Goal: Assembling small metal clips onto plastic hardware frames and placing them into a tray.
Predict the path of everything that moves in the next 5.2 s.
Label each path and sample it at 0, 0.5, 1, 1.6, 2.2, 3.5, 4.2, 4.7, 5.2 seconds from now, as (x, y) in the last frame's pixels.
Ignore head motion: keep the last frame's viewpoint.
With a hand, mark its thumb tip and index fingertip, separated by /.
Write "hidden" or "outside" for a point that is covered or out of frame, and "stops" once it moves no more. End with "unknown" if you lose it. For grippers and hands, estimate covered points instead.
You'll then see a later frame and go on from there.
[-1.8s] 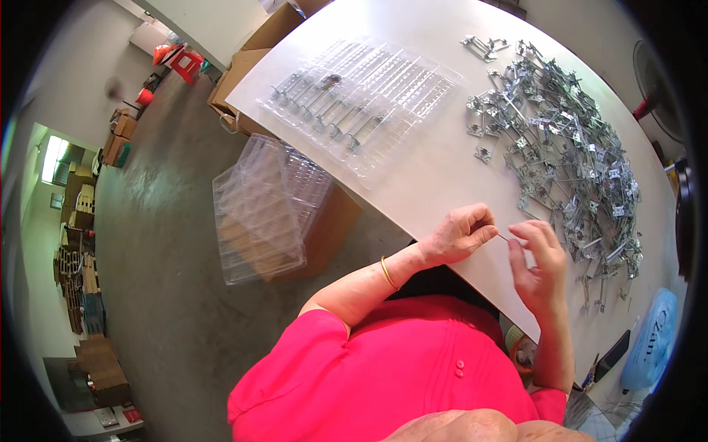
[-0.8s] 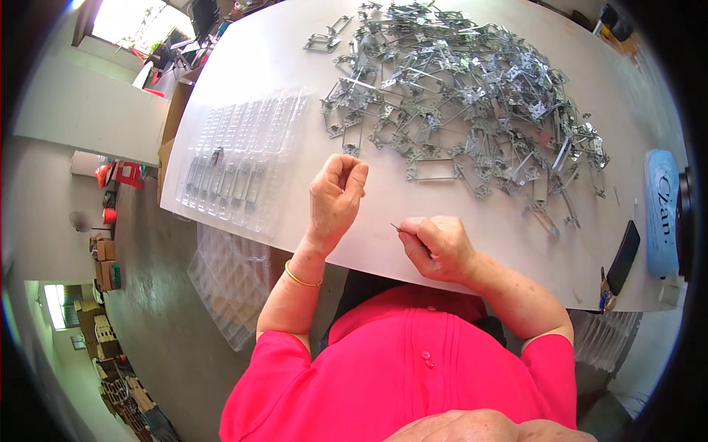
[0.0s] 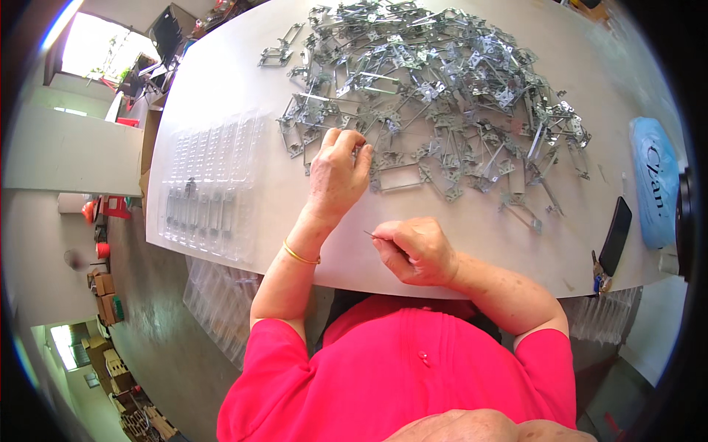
thin metal pick tool: (371, 234) (368, 233) (369, 228) (369, 221) (365, 223) (375, 207) (375, 202) (374, 205) (371, 209)
rectangular metal frame with end plates: (361, 130) (350, 139) (354, 227) (354, 223) (350, 215) (348, 200) (359, 227) (357, 220) (367, 224)
left hand: (369, 149)/(363, 145) (349, 152)/(346, 155) (336, 236)/(333, 237) (342, 247)/(344, 228) (334, 232)/(336, 229) (343, 217)/(336, 217) (347, 233)/(341, 231) (346, 228)/(342, 218) (362, 226)/(359, 212)
right hand: (381, 242)/(380, 237) (378, 243)/(377, 236) (377, 240)/(379, 232) (376, 232)/(379, 225) (373, 235)/(375, 226) (383, 218)/(383, 212) (381, 215)/(383, 203) (379, 214)/(383, 208) (377, 218)/(379, 210)

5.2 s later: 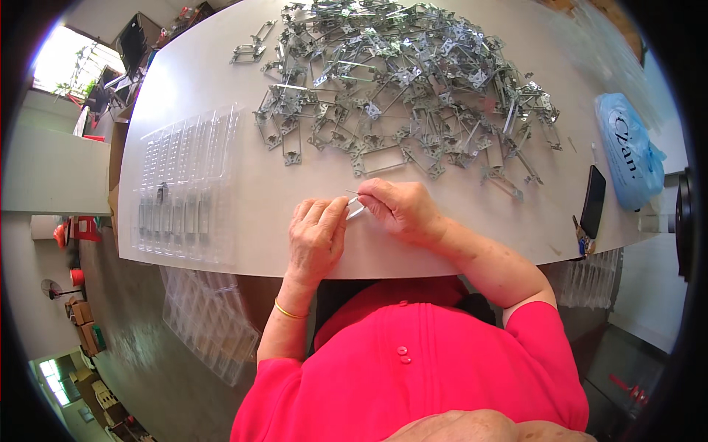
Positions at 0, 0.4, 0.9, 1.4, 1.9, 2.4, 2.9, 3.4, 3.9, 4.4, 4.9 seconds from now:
thin metal pick tool: (356, 193) (366, 185) (369, 197) (367, 201) (368, 202) (371, 203) (370, 202) (369, 202) (367, 199) stops
right hand: (363, 202)/(364, 193) (370, 196)/(373, 186) (374, 203)/(376, 200) (372, 208)/(376, 209) (373, 208)/(377, 209) (375, 210)/(382, 212) unknown

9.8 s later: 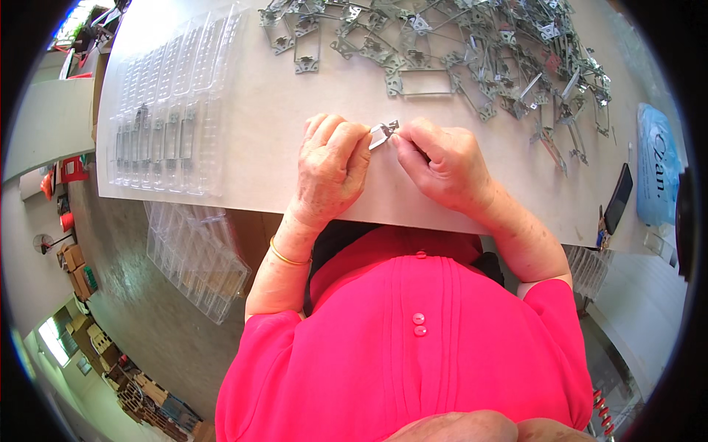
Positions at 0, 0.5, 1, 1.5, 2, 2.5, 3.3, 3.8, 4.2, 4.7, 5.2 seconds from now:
right hand: (398, 142)/(410, 143) (401, 140)/(412, 142) (405, 140)/(415, 141) (403, 140)/(411, 143) (403, 140)/(413, 142) (403, 139)/(410, 141) (408, 130)/(411, 131) stops

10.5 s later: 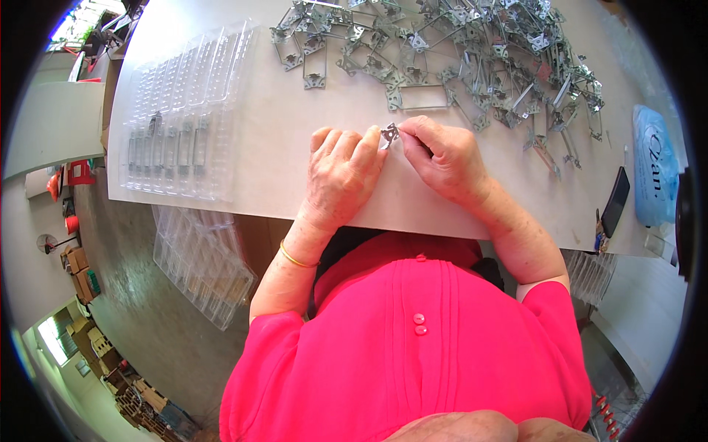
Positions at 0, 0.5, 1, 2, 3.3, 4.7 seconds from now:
thin metal pick tool: (399, 129) (408, 118) (412, 119) (396, 111) stops
rectangular metal frame with end plates: (386, 136) (391, 122) (395, 121) (365, 104) (367, 105) (370, 111)
left hand: (380, 152)/(381, 130) (384, 134)/(385, 111) (387, 136)/(387, 114) (354, 99)/(350, 96) (357, 103)/(350, 104) (360, 105)/(352, 108)
right hand: (407, 138)/(407, 132) (412, 125)/(412, 118) (416, 125)/(415, 118) (406, 114)/(408, 105) (400, 111)/(404, 111) (396, 115)/(401, 114)

